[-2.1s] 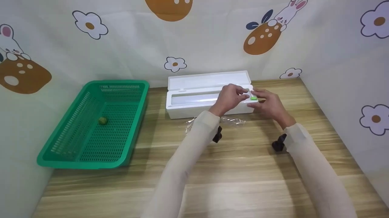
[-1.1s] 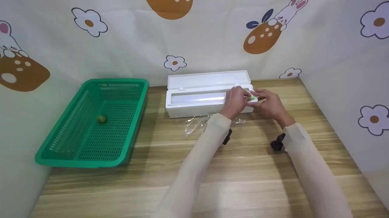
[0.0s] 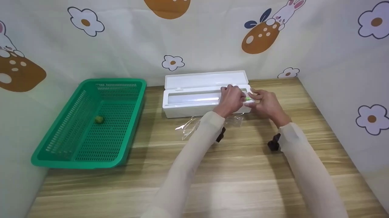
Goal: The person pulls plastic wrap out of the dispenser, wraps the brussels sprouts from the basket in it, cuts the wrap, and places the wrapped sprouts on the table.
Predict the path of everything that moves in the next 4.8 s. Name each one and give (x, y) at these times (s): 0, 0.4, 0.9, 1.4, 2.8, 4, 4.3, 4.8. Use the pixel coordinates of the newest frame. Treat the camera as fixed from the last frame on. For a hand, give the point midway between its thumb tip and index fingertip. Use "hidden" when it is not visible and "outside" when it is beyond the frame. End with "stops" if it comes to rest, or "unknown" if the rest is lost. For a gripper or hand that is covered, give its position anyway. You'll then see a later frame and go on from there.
clear plastic wrap sheet: (196, 124) (196, 124) (196, 124) (196, 124) (196, 124) (212, 121) (213, 122) (213, 124)
left hand: (243, 100) (228, 101) (197, 103) (169, 105) (175, 107) (174, 122) (175, 128) (176, 135)
right hand: (244, 101) (246, 100) (248, 100) (247, 101) (246, 100) (246, 114) (246, 121) (245, 127)

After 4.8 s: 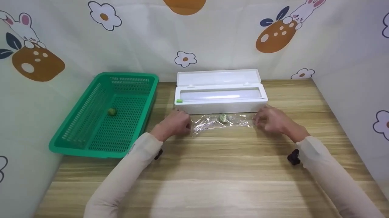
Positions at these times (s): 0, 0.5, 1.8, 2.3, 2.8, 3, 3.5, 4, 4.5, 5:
green brussels sprout: (224, 118) (224, 118) (224, 116) (223, 118) (223, 118) (224, 119) (228, 117) (226, 120) (226, 123) (227, 126)
left hand: (185, 131) (200, 117) (221, 121) (220, 125) (219, 124) (220, 122) (220, 129) (223, 118) (222, 120) (224, 124)
right hand: (255, 126) (250, 111) (221, 120) (219, 123) (220, 123) (222, 123) (227, 123) (225, 124) (231, 124) (229, 131)

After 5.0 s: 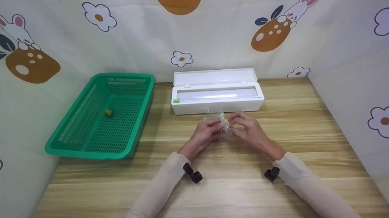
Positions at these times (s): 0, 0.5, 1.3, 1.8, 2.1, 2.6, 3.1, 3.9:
clear plastic wrap sheet: (223, 124) (219, 121) (219, 123) (219, 121) (219, 122) (217, 120) (215, 122) (218, 126)
left hand: (221, 124) (220, 128) (219, 131) (217, 126) (216, 126) (215, 127) stops
right hand: (226, 130) (224, 129) (222, 128) (220, 125) (219, 125) (219, 126) (217, 126) (219, 130)

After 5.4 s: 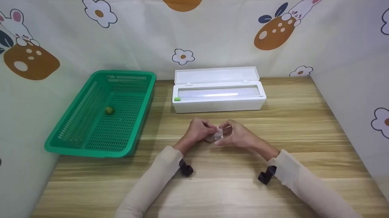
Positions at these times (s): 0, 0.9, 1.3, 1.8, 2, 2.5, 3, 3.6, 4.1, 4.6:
clear plastic wrap sheet: (218, 134) (219, 135) (219, 136) (218, 135) (218, 137) (217, 137) (217, 130) (217, 130) (214, 133) (206, 130)
green brussels sprout: (218, 136) (219, 135) (219, 136) (218, 136) (218, 137) (217, 137) (217, 131) (217, 131) (214, 133) (206, 128)
left hand: (215, 132) (216, 135) (215, 136) (213, 137) (215, 138) (215, 136) (213, 127) (213, 128) (209, 129) (199, 125)
right hand: (216, 138) (216, 137) (216, 137) (215, 137) (215, 139) (217, 135) (215, 132) (211, 135) (209, 136) (204, 131)

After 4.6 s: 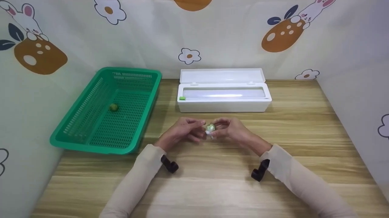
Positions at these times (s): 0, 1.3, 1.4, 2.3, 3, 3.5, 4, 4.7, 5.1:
clear plastic wrap sheet: (210, 130) (186, 127) (185, 127) (183, 128) (182, 129) stops
green brussels sprout: (210, 128) (186, 125) (184, 125) (183, 127) (182, 128) stops
left hand: (203, 125) (181, 127) (180, 127) (177, 129) (174, 125) stops
right hand: (208, 131) (184, 129) (182, 129) (182, 132) (181, 130) stops

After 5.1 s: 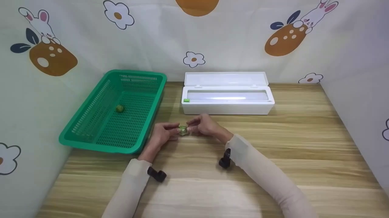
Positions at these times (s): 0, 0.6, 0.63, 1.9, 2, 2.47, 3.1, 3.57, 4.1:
left hand: (177, 128) (176, 128) (176, 127) (182, 109) (183, 107) (193, 99) (193, 95) (196, 100) (194, 102)
right hand: (184, 129) (184, 130) (184, 130) (200, 115) (203, 113) (223, 103) (249, 94) (253, 99) (253, 103)

